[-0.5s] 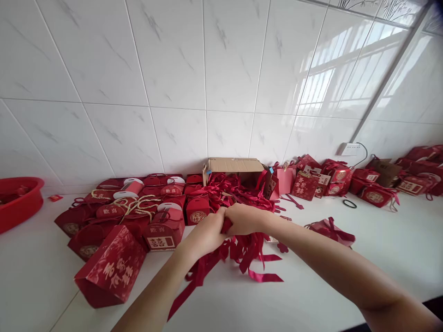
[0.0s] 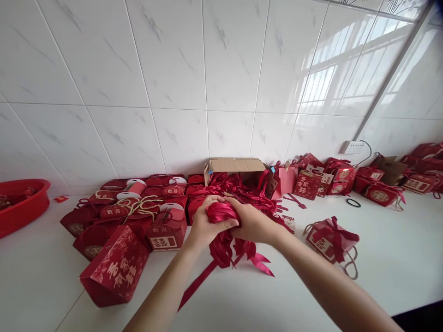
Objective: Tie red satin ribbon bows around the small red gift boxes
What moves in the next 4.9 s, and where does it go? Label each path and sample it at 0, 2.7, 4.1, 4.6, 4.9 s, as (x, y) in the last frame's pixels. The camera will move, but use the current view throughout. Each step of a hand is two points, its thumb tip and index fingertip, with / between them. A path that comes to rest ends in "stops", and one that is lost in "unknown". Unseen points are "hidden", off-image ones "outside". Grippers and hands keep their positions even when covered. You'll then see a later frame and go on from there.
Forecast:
bundle of red satin ribbons: (225, 226) (251, 317) (248, 270) (254, 253) (250, 258)
left hand: (236, 222)/(227, 206) (242, 321)/(253, 283) (247, 268)/(253, 259) (232, 262)/(232, 254) (235, 263)/(237, 252)
right hand: (232, 231)/(219, 204) outside/(238, 327) (226, 294)/(230, 274) (241, 245)/(232, 242) unknown

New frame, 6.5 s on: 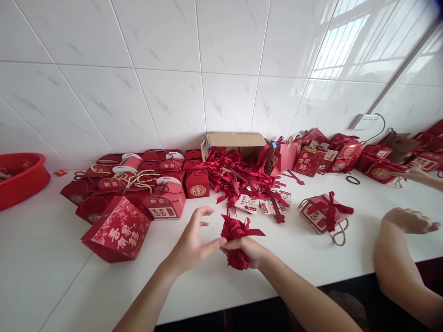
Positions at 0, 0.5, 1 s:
bundle of red satin ribbons: (237, 243) (244, 259) (240, 229)
left hand: (223, 238)/(218, 217) (236, 254)/(257, 245) (230, 227)/(235, 228)
right hand: (220, 240)/(223, 247) (290, 200)/(278, 195) unknown

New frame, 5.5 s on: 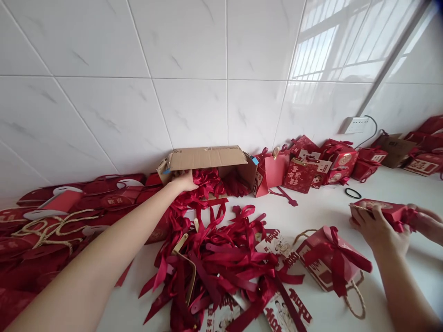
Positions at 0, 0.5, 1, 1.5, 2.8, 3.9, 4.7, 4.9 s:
bundle of red satin ribbons: (206, 181) (198, 186) stops
loose tangle of red ribbon bows: (218, 258) (224, 253) (214, 260) (212, 266) stops
bunch of dark red handle straps with gold studs: hidden hidden hidden (303, 272) outside outside outside outside
left hand: (199, 186)/(194, 173) (196, 284)/(199, 274) (154, 310)/(165, 308) (125, 313)/(130, 305) (190, 306)/(183, 324) (179, 268)/(183, 265) outside outside

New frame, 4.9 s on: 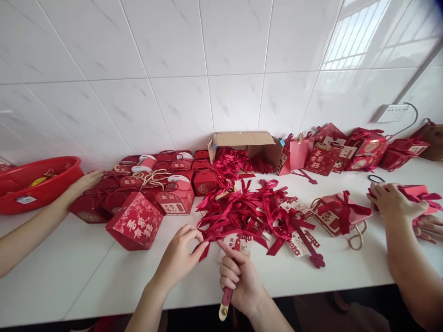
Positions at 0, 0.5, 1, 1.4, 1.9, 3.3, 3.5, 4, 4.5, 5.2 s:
bunch of dark red handle straps with gold studs: (230, 277) (272, 225) (264, 281) (262, 269) (269, 277) (248, 263) (256, 263) (259, 267) stops
left hand: (203, 241)/(201, 246) (185, 247)/(186, 248) (228, 259)/(233, 260) (205, 242)/(208, 228) (203, 190)/(205, 186) (246, 278)/(245, 272) (221, 228)/(223, 228) (216, 224)/(217, 226) (218, 244)/(224, 247) (230, 257)/(232, 258)
right hand: (229, 246)/(223, 243) (275, 206)/(281, 222) (273, 255)/(273, 250) (264, 244)/(261, 259) (269, 251)/(266, 269) (249, 239)/(247, 250) (261, 241)/(257, 247) (261, 243)/(254, 250) (262, 244)/(254, 259) (281, 232)/(276, 247)

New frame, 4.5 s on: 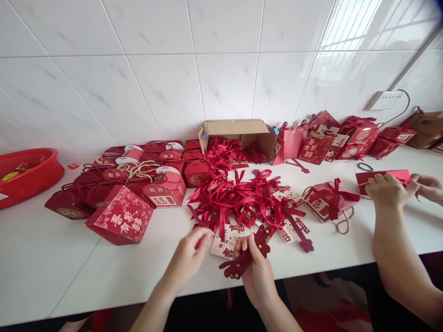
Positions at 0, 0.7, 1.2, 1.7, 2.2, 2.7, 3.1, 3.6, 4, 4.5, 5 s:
bunch of dark red handle straps with gold studs: (248, 255) (247, 258) (248, 258) (255, 258) (253, 255) (234, 259) (252, 257) (256, 252) (258, 250) (251, 246) (236, 250)
left hand: (209, 236)/(215, 239) (221, 249)/(222, 249) (229, 238)/(231, 243) (197, 207)/(193, 208) (169, 226)/(161, 233) (214, 257)/(225, 249) (210, 230)/(208, 220) (190, 196)/(189, 190) (195, 194)/(194, 197) (210, 219)/(205, 221) (232, 237)/(236, 230)
right hand: (252, 234)/(245, 249) (271, 223)/(266, 238) (303, 210)/(299, 230) (257, 235)/(257, 258) (251, 235)/(248, 255) (227, 254)/(218, 252) (253, 235)/(244, 236) (263, 230)/(259, 248) (259, 229)/(255, 243) (247, 226)/(241, 230) (236, 228)/(232, 230)

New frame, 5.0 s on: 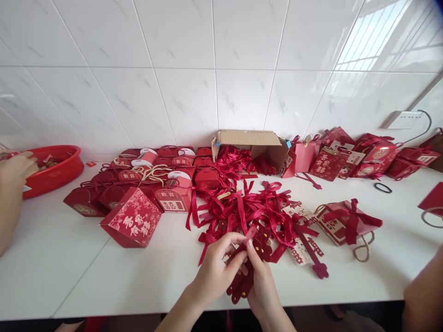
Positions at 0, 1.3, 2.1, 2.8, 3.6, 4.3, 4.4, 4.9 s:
bunch of dark red handle straps with gold studs: (248, 266) (271, 269) (244, 264) (279, 268) (281, 268) (278, 258) (278, 258) (280, 266)
left hand: (244, 251)/(248, 243) (206, 212)/(209, 213) (240, 260)/(237, 270) (207, 191)/(203, 188) (265, 262)/(262, 232) (268, 261)/(265, 231) (265, 261)/(271, 237) (221, 200)/(217, 203)
right hand: (248, 241)/(243, 243) (274, 244)/(263, 249) (232, 300)/(225, 266) (273, 251)/(267, 259) (276, 248)/(267, 263) unknown

